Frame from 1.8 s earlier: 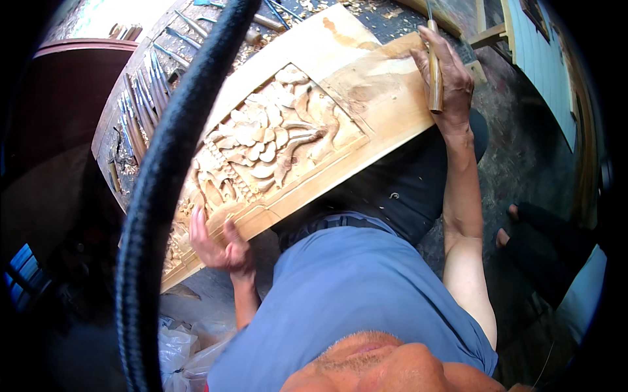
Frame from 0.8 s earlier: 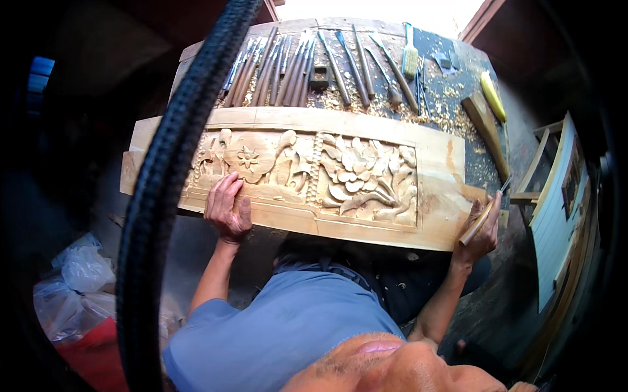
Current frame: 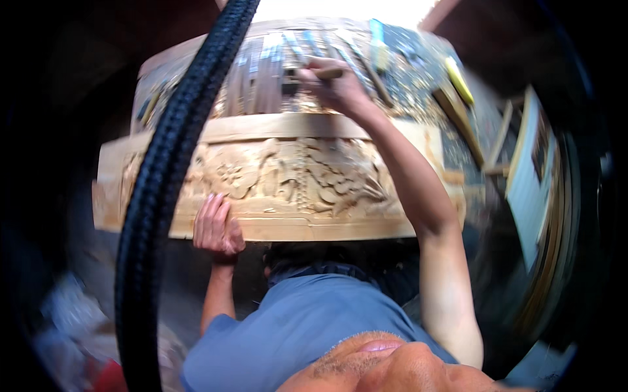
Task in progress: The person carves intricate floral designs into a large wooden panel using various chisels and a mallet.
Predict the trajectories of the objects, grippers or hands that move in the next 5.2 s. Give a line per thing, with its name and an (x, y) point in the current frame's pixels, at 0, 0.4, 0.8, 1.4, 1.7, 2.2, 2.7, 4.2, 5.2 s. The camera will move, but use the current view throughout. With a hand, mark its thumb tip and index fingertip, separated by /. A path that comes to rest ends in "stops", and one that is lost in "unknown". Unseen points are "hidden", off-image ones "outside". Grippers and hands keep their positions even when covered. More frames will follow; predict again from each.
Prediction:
wooden-handled carving chisel: (320, 74) (424, 164) (433, 237) (422, 248) (422, 248) (422, 248) (419, 246) (420, 237) (419, 238)
left hand: (230, 217)/(225, 203) (251, 208)/(241, 193) (411, 257)/(428, 214) (404, 256)/(415, 219) (404, 254)/(413, 218) (405, 252)/(413, 216) (407, 255)/(413, 214) (403, 236)/(412, 207) (402, 237)/(408, 206)
right hand: (296, 74)/(303, 80) (406, 145)/(403, 125) (433, 237)/(427, 216) (417, 247)/(419, 226) (415, 247)/(419, 226) (417, 245)/(418, 225) (415, 242)/(416, 224) (416, 233)/(418, 213) (415, 233)/(415, 215)

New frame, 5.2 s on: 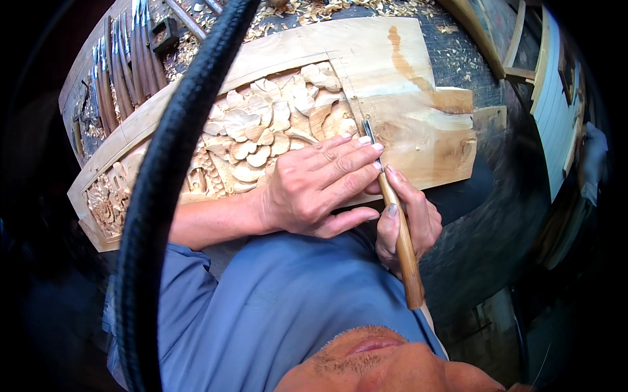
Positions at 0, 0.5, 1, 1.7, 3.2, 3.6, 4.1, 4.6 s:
wooden-handled carving chisel: (395, 211) (394, 200) (398, 198) (423, 175) (478, 133) (477, 147) (464, 153) (403, 194)
left hand: (370, 208)/(374, 163) (371, 206)/(375, 154) (371, 202)/(378, 146) (347, 176)/(363, 149) (373, 178)/(385, 176) (376, 181)/(387, 174) (384, 205)/(401, 170) (375, 213)/(384, 157)
right hand: (388, 203)/(390, 172) (389, 189)/(389, 158) (390, 182)/(391, 152) (438, 168)/(399, 133) (479, 105)/(482, 94) (473, 112)/(475, 91) (460, 139)/(468, 112) (400, 202)/(402, 158)

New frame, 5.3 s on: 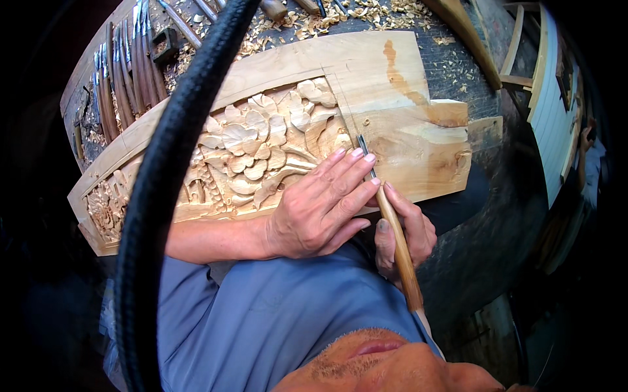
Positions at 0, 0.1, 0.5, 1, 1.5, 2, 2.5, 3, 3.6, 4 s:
wooden-handled carving chisel: (392, 220) (391, 216) (389, 212) (388, 204) (386, 201) (385, 207) (380, 201) (375, 183) (384, 201) (385, 196)
left hand: (365, 220)/(375, 176) (364, 218)/(374, 172) (360, 214)/(367, 161) (363, 221)/(369, 156) (358, 210)/(366, 146) (356, 208)/(366, 158) (357, 206)/(366, 152) (350, 193)/(359, 139) (352, 194)/(360, 155) (350, 194)/(361, 146)
right hand: (378, 215)/(387, 187) (376, 210)/(386, 180) (377, 204)/(384, 167) (377, 198)/(382, 165) (375, 189)/(379, 160) (375, 194)/(380, 162) (370, 189)/(376, 156) (362, 166)/(370, 137) (374, 183)/(378, 153) (374, 180)/(378, 149)

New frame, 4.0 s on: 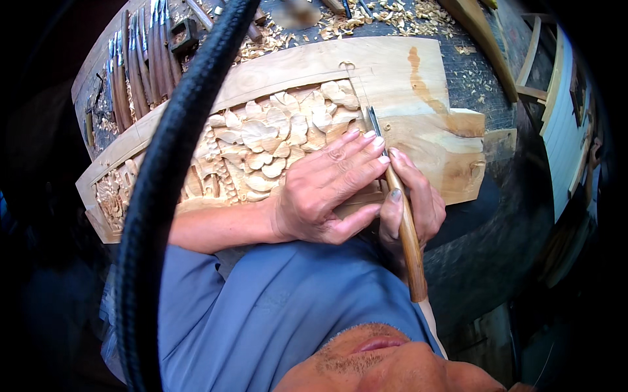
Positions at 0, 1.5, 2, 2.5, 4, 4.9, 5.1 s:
wooden-handled carving chisel: (400, 202) (398, 193) (390, 169) (398, 191) (391, 163) (397, 171) (394, 152)
left hand: (366, 198)/(381, 152) (367, 193)/(383, 147) (362, 175)/(376, 124) (372, 191)/(382, 147) (362, 176)/(375, 121) (362, 186)/(381, 125) (368, 178)/(378, 120)
right hand: (390, 185)/(397, 155) (386, 172)/(392, 143) (375, 146)/(383, 118) (384, 169)/(392, 143) (372, 137)/(380, 109) (377, 139)/(383, 115) (374, 130)/(381, 100)

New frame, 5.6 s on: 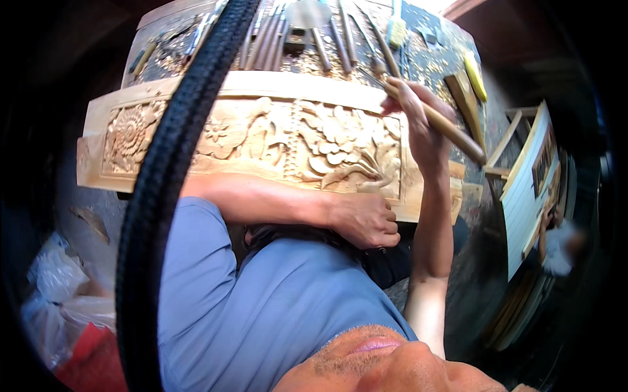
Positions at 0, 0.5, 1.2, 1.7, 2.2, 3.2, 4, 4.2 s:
wooden-handled carving chisel: (427, 113) (339, 23) (416, 235) (421, 227) (420, 223) (419, 215) stops
left hand: (381, 240)/(391, 234) (383, 238)/(392, 234) (394, 226)/(424, 195) (403, 231)/(420, 196) (406, 226)/(426, 182) (409, 220)/(416, 191) (399, 202)/(416, 182) (399, 201)/(415, 182)
right hand: (400, 84)/(387, 82) (314, 24)/(315, 36) (409, 227)/(418, 210) (419, 228)/(419, 205) (418, 222)/(415, 202) (418, 216)/(412, 198) (416, 205)/(408, 190) (416, 203)/(408, 187)

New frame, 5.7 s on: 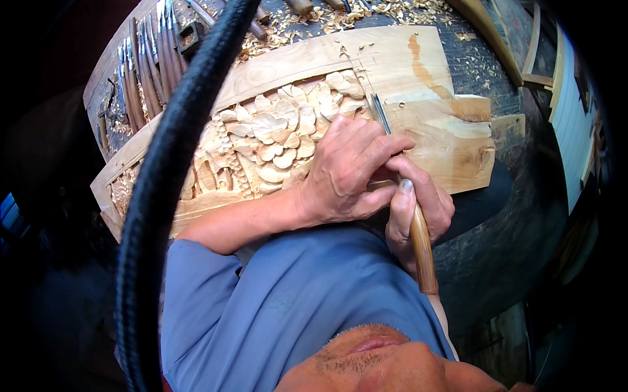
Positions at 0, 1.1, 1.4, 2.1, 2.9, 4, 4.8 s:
wooden-handled carving chisel: (410, 192) (406, 177) (408, 180) (426, 175) hidden (431, 253) (421, 257)
left hand: (393, 178)/(409, 138) (388, 160)/(400, 119) (391, 165)/(402, 123) (401, 188)/(408, 144) (378, 210)/(398, 206) (404, 233)/(433, 217) (403, 244)/(424, 221)
right hand: (404, 178)/(395, 157) (396, 155)/(385, 139) (397, 160)/(389, 142) (431, 164)/(418, 129) (182, 34)/(207, 27) (434, 263)/(436, 229) (420, 260)/(424, 233)

